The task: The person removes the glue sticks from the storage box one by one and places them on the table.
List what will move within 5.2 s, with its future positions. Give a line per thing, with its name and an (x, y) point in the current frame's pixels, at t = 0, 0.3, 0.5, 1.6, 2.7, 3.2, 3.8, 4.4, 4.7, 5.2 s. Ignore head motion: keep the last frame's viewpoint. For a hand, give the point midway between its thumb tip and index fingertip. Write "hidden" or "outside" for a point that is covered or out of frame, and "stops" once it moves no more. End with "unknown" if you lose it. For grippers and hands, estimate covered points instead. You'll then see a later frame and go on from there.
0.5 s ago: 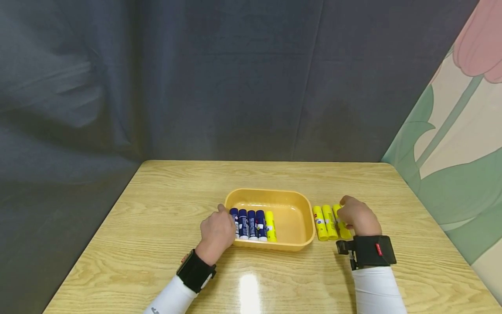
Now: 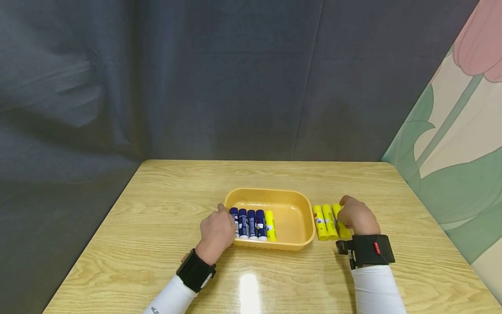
yellow glue stick: (270, 225) (270, 225) (270, 225) (270, 225) (270, 225) (268, 222) (268, 219) (269, 214) stops
right hand: (349, 213) (348, 213) (348, 213) (349, 199) (277, 215) (274, 221) (274, 216) (277, 213) (279, 211) (279, 209)

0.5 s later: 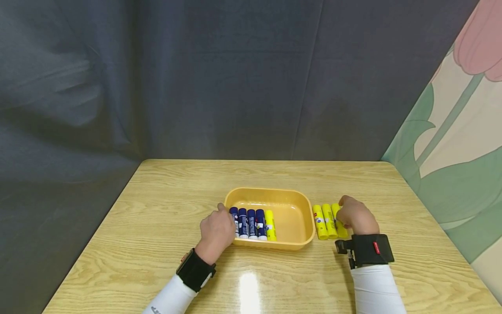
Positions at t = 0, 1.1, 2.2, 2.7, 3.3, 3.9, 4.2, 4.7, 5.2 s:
yellow glue stick: (270, 225) (270, 225) (270, 225) (268, 221) (268, 219) (269, 213) stops
right hand: (348, 212) (349, 198) (277, 215) (274, 221) (274, 216) (277, 212) (279, 210) stops

